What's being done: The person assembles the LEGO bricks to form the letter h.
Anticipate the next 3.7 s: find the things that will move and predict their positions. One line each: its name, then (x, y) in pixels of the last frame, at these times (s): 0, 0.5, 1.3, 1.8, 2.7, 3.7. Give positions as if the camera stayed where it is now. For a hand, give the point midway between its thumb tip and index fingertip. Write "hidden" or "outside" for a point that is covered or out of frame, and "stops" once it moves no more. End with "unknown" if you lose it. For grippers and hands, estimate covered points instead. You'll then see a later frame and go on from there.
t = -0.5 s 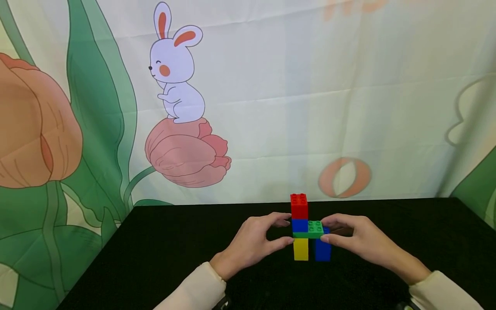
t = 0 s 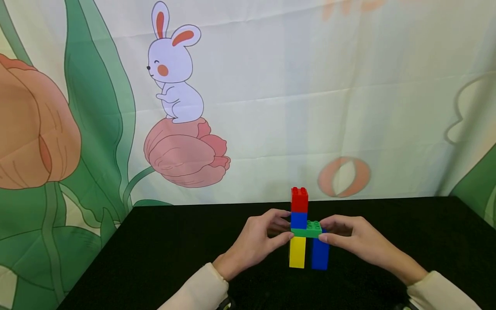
left hand: (289, 219) (286, 219) (285, 224) (285, 233) stops
right hand: (314, 223) (310, 224) (307, 226) (308, 232) (307, 238) (306, 237)

